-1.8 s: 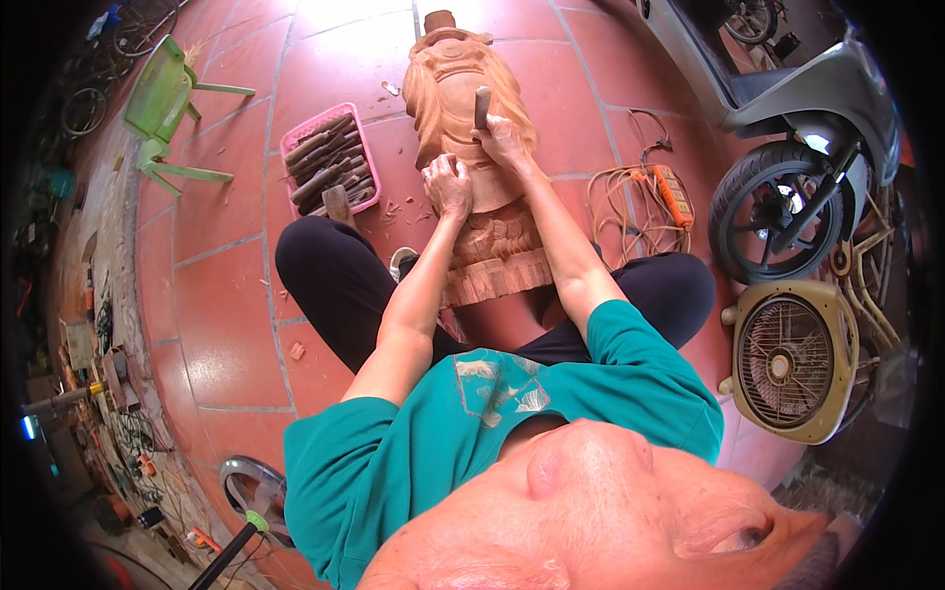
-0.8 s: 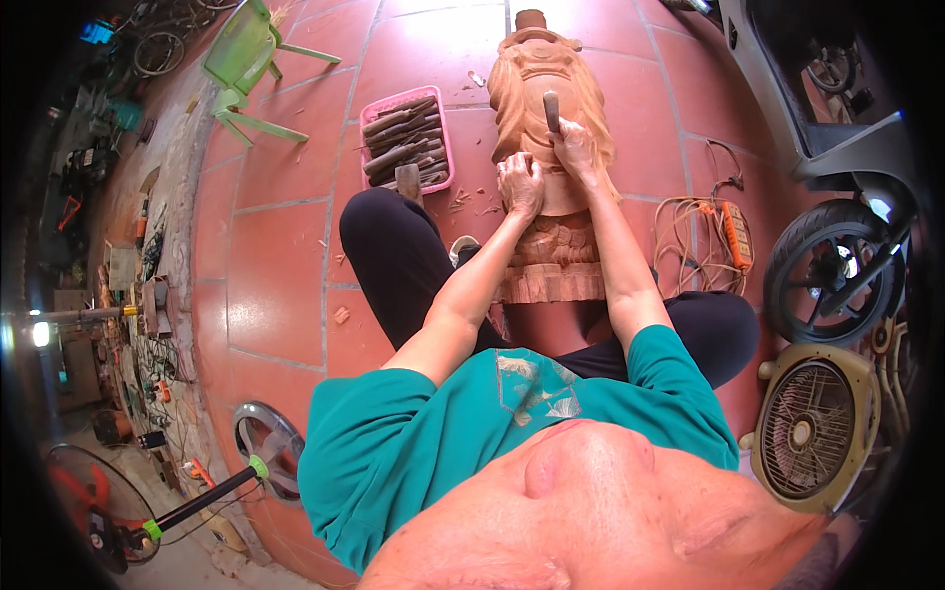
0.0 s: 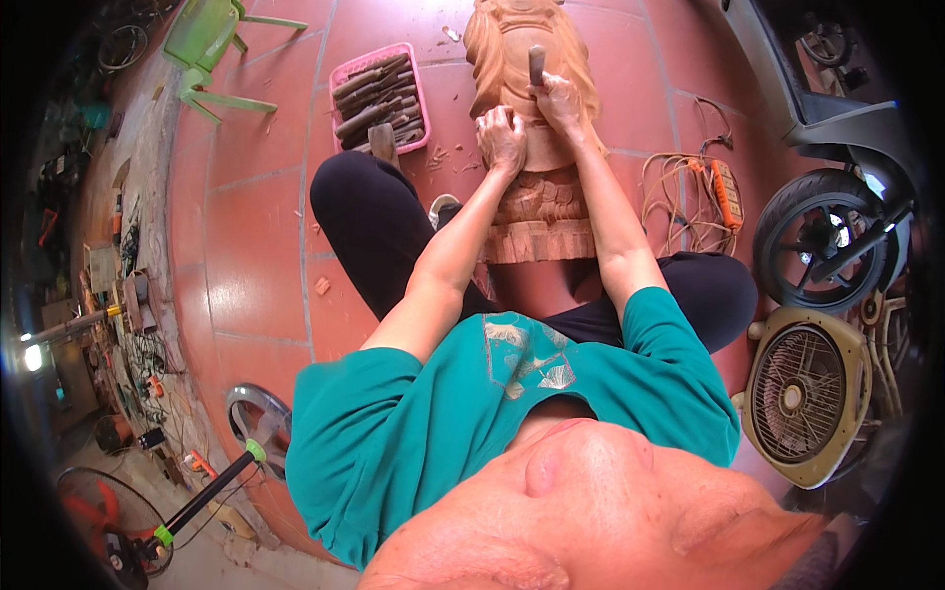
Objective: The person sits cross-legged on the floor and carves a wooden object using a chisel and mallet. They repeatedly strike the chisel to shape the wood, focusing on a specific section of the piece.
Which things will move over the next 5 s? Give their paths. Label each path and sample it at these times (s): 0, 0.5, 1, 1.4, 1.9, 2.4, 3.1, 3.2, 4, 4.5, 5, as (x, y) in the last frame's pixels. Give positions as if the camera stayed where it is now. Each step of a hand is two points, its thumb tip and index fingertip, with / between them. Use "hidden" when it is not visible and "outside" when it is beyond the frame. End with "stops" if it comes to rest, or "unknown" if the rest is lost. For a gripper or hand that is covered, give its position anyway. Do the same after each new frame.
wood carving chisel: (537, 68) (542, 62) (527, 68) (513, 93) (482, 98) (483, 98) (477, 93) (478, 94) (484, 90) (476, 85) (471, 85)
left hand: (516, 117)/(509, 112) (516, 118)/(509, 113) (516, 106)/(503, 96) (534, 92)/(529, 88) (517, 89)/(515, 86) (509, 92)/(509, 88) (507, 84)/(507, 81) (509, 86)/(509, 82) (513, 88)/(512, 85) (507, 86)/(508, 84) (504, 85)/(504, 83)
right hand: (529, 84)/(533, 80) (533, 75)/(538, 74) (528, 84)/(531, 81) (530, 92)/(529, 87) (555, 98)/(558, 90) (556, 99)/(557, 87) (554, 99)/(555, 87) (553, 99)/(554, 87) (556, 100)/(557, 88) (554, 99)/(557, 88) (539, 99)/(558, 87)

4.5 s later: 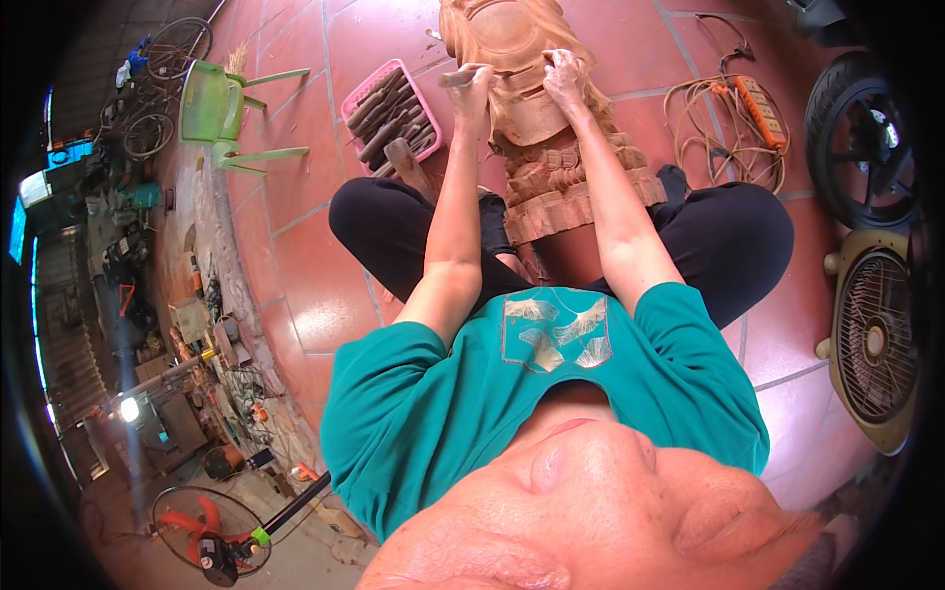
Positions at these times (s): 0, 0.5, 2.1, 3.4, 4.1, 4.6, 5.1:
right hand: (543, 64)/(542, 52) (527, 69)/(541, 51) stops

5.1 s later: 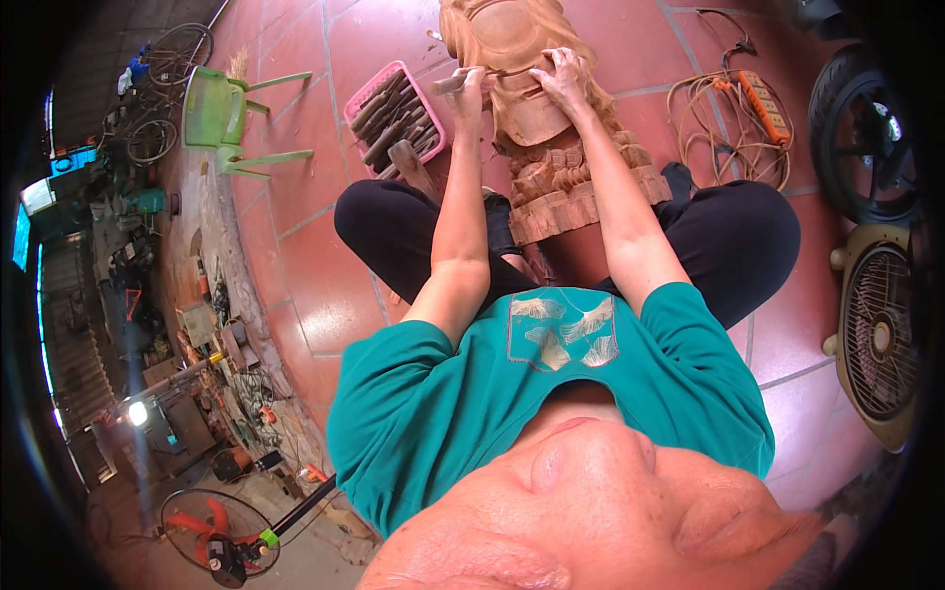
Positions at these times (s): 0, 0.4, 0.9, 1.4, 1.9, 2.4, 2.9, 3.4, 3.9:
wood carving chisel: (449, 84) (455, 87) (470, 84) (478, 81) (475, 80) (479, 72) (499, 52) (556, 61) (587, 48)
left hand: (480, 70)/(481, 68) (483, 71)/(483, 67) (492, 71)/(491, 67) (499, 68)/(497, 66) (496, 64)/(493, 63) (502, 58)/(501, 60) (523, 60)/(508, 60) (518, 46)/(517, 32) (483, 50)/(476, 30)
right hand: (530, 69)/(542, 50) (530, 70)/(542, 50) (528, 70)/(542, 51) (528, 70)/(540, 51) (527, 69)/(541, 51) (519, 70)/(536, 49) (506, 61)/(510, 39) (534, 64)/(532, 58) (559, 44)/(560, 38)

